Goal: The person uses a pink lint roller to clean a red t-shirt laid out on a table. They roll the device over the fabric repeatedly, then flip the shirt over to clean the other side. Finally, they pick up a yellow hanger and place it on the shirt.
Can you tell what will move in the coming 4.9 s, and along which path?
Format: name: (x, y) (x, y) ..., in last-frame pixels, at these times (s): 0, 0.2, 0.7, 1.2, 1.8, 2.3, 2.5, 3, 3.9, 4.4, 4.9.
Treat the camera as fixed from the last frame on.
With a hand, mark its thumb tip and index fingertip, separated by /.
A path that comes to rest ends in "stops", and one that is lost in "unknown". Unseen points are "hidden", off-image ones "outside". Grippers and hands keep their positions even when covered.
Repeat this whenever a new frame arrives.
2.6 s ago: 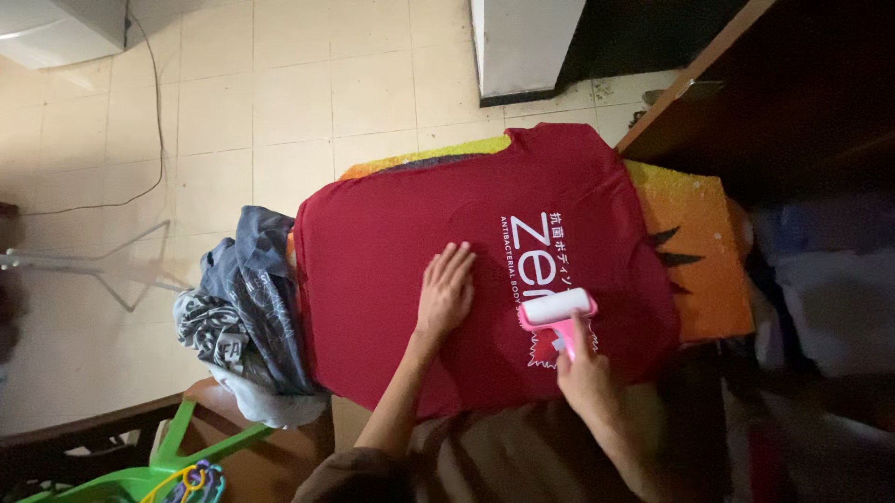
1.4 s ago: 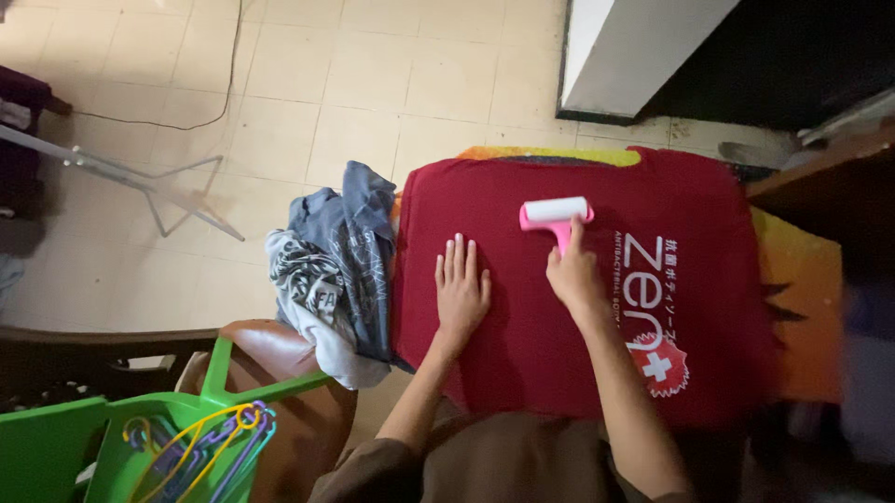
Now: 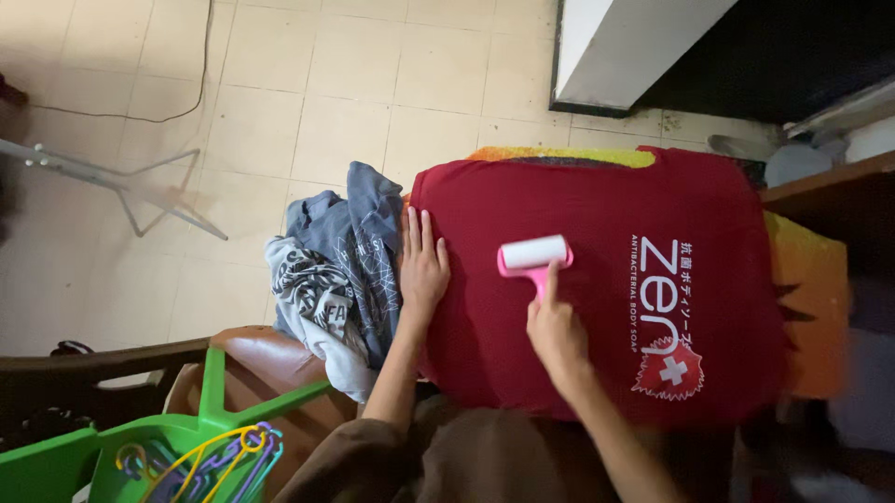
pink lint roller: (537, 261) (515, 300) (472, 225) (448, 268) (493, 267) (705, 332) (749, 332) (836, 281) (863, 288) stops
red t-shirt: (590, 286) (590, 286) (590, 286) (590, 286) (590, 286) (590, 286) (590, 286) (590, 286) (590, 286) (585, 266) (588, 269)
left hand: (441, 240)/(423, 212) (431, 256)/(424, 231) (410, 279)/(400, 262) (406, 286)/(399, 262) (417, 291)/(413, 262) (417, 285)/(415, 260) (448, 284)/(424, 262) (549, 302)/(519, 277) (557, 358)/(541, 327) (689, 376)/(697, 356) (725, 377)/(693, 343)
right hand: (536, 300)/(558, 264) (517, 333)/(536, 297) (476, 258)/(494, 218) (456, 304)/(472, 260) (506, 298)/(518, 258) (685, 364)/(731, 340) (726, 360)/(773, 341) (802, 303)/(853, 287) (737, 374)/(764, 344) (743, 370)/(759, 365) (709, 361)/(697, 337)

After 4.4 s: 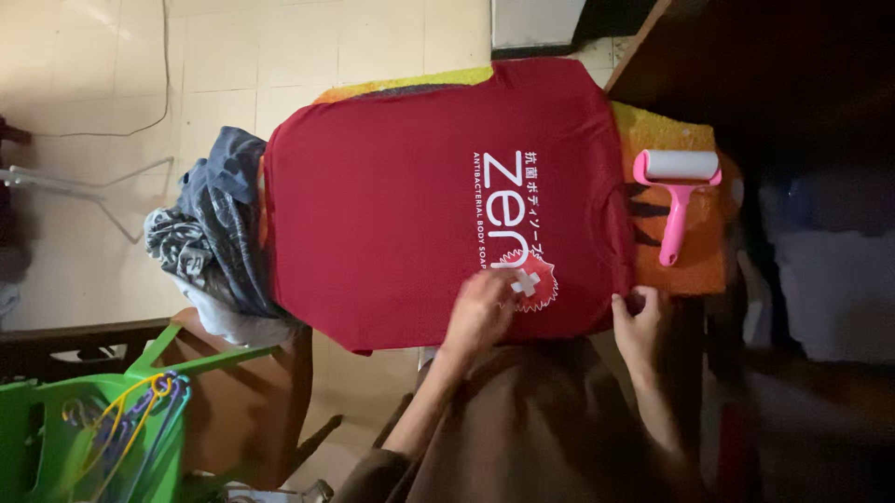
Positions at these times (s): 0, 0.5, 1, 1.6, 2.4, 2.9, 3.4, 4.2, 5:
red t-shirt: (450, 212) (435, 212) (436, 216) (442, 216) (456, 220) (592, 277) (573, 267) (429, 210) (434, 206)
left hand: (509, 298)/(513, 277) (553, 296)/(534, 269) (555, 310)/(553, 282) (565, 321)/(549, 298) (596, 338)/(591, 314) (715, 471)/(738, 420) (426, 371)/(449, 323) (287, 191)/(272, 165) (426, 339)/(401, 326)
right hand: (614, 293)/(632, 286) (541, 282)/(533, 261) (586, 196)/(568, 156) (605, 146)/(603, 138) (656, 168)/(646, 161) (785, 239)/(795, 225) (753, 234)/(789, 217) (475, 123)/(482, 86) (563, 193)/(574, 162)

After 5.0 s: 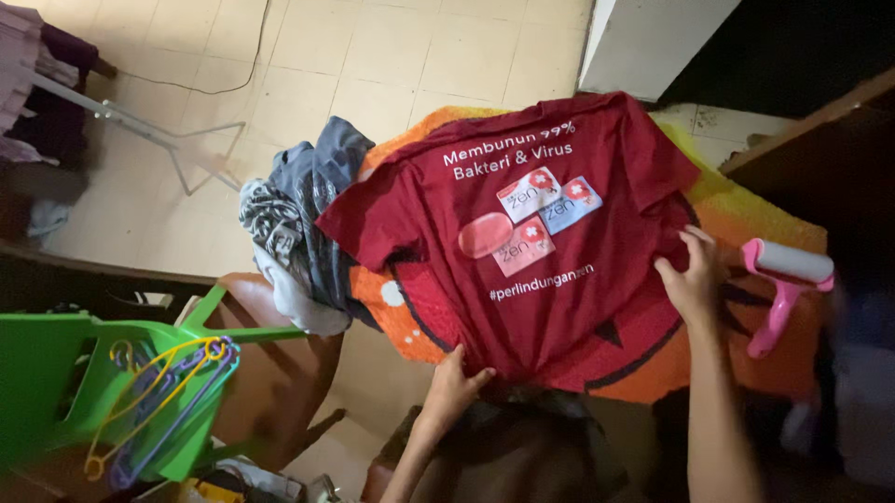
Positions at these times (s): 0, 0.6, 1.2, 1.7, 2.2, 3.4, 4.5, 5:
red t-shirt: (524, 238) (522, 259) (516, 289) (524, 289) (524, 279) (524, 262) (519, 264) (520, 253)
left hand: (490, 367)/(466, 346) (419, 379)/(413, 356) (399, 380)/(408, 371) (385, 327)/(382, 315) (376, 244)/(359, 239) (442, 143)/(445, 138) (379, 198)/(363, 161) (438, 240)/(434, 201)
right hand: (661, 259)/(681, 232) (687, 295)/(689, 300) (637, 403)/(642, 402) (686, 379)/(690, 380) (697, 262)/(734, 250) (626, 167)/(630, 164) (680, 257)/(721, 243) (616, 273)/(637, 240)

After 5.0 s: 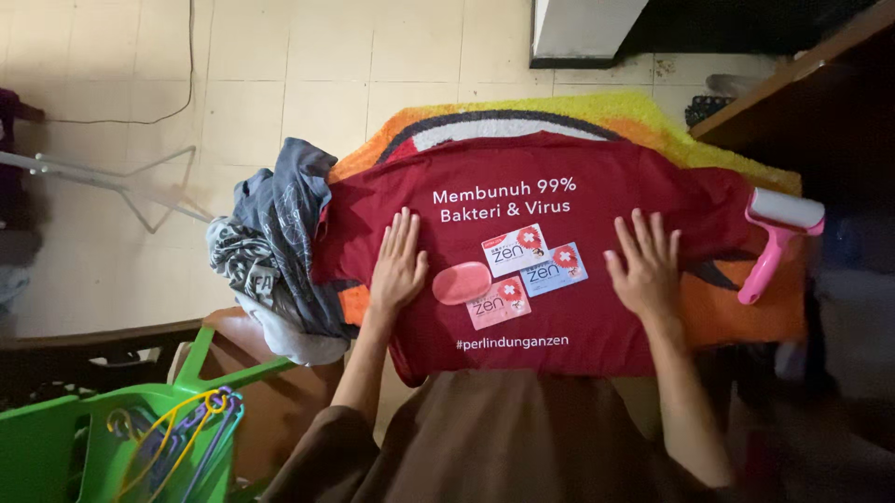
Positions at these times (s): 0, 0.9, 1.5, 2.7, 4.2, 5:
yellow hanger: (152, 450) (152, 450) (152, 450) (126, 443) (583, 202) (641, 117)
left hand: (424, 252)/(412, 214) (299, 355)/(261, 337) outside outside (443, 181)/(436, 158) (470, 171)/(475, 152)
right hand: (607, 253)/(621, 217) (423, 269)/(410, 230) (218, 401)/(175, 391) (188, 389)/(149, 377) (668, 277)/(697, 241) (745, 184)/(778, 141)

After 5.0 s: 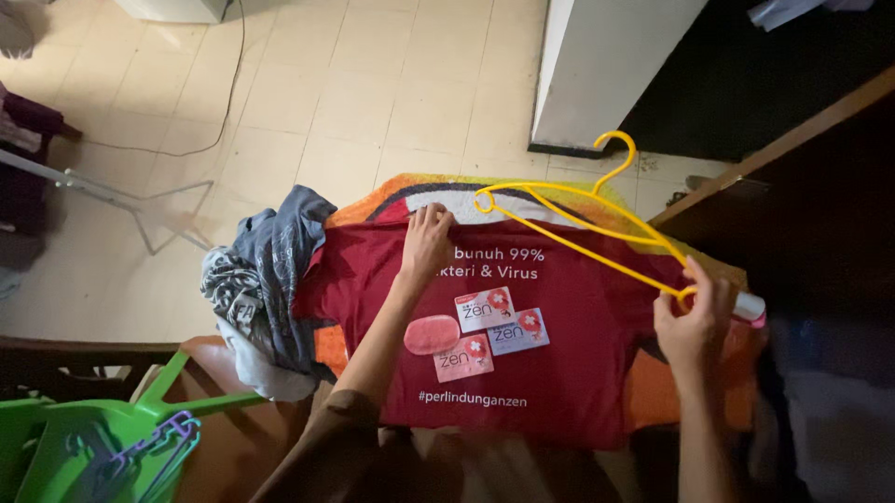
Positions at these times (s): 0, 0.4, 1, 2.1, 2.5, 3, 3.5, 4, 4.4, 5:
red t-shirt: (482, 328) (488, 332) (494, 335) (490, 336) (494, 337) (494, 343) (495, 348) (491, 337) (487, 333) (483, 331)
yellow hanger: (587, 221) (598, 231) (534, 220) (453, 226) (447, 242) (438, 250) (437, 259) (451, 228) (448, 230) (426, 227)
left hand: (444, 241)/(450, 226) (441, 285)/(447, 269) (443, 255)/(440, 244) (486, 272)/(480, 257) (492, 292)/(494, 283) (530, 325)/(537, 318) (506, 295)/(512, 273) (407, 248)/(402, 243) (404, 250)/(399, 241) (405, 261)/(390, 245)
right hand: (668, 291)/(690, 260) (699, 286)/(716, 253) (626, 245)/(630, 211) (522, 228)/(507, 221) (510, 241)/(496, 239) (500, 259)/(487, 255) (513, 283)/(503, 281) (537, 247)/(545, 240) (520, 226)/(527, 223) (509, 256)/(528, 237)

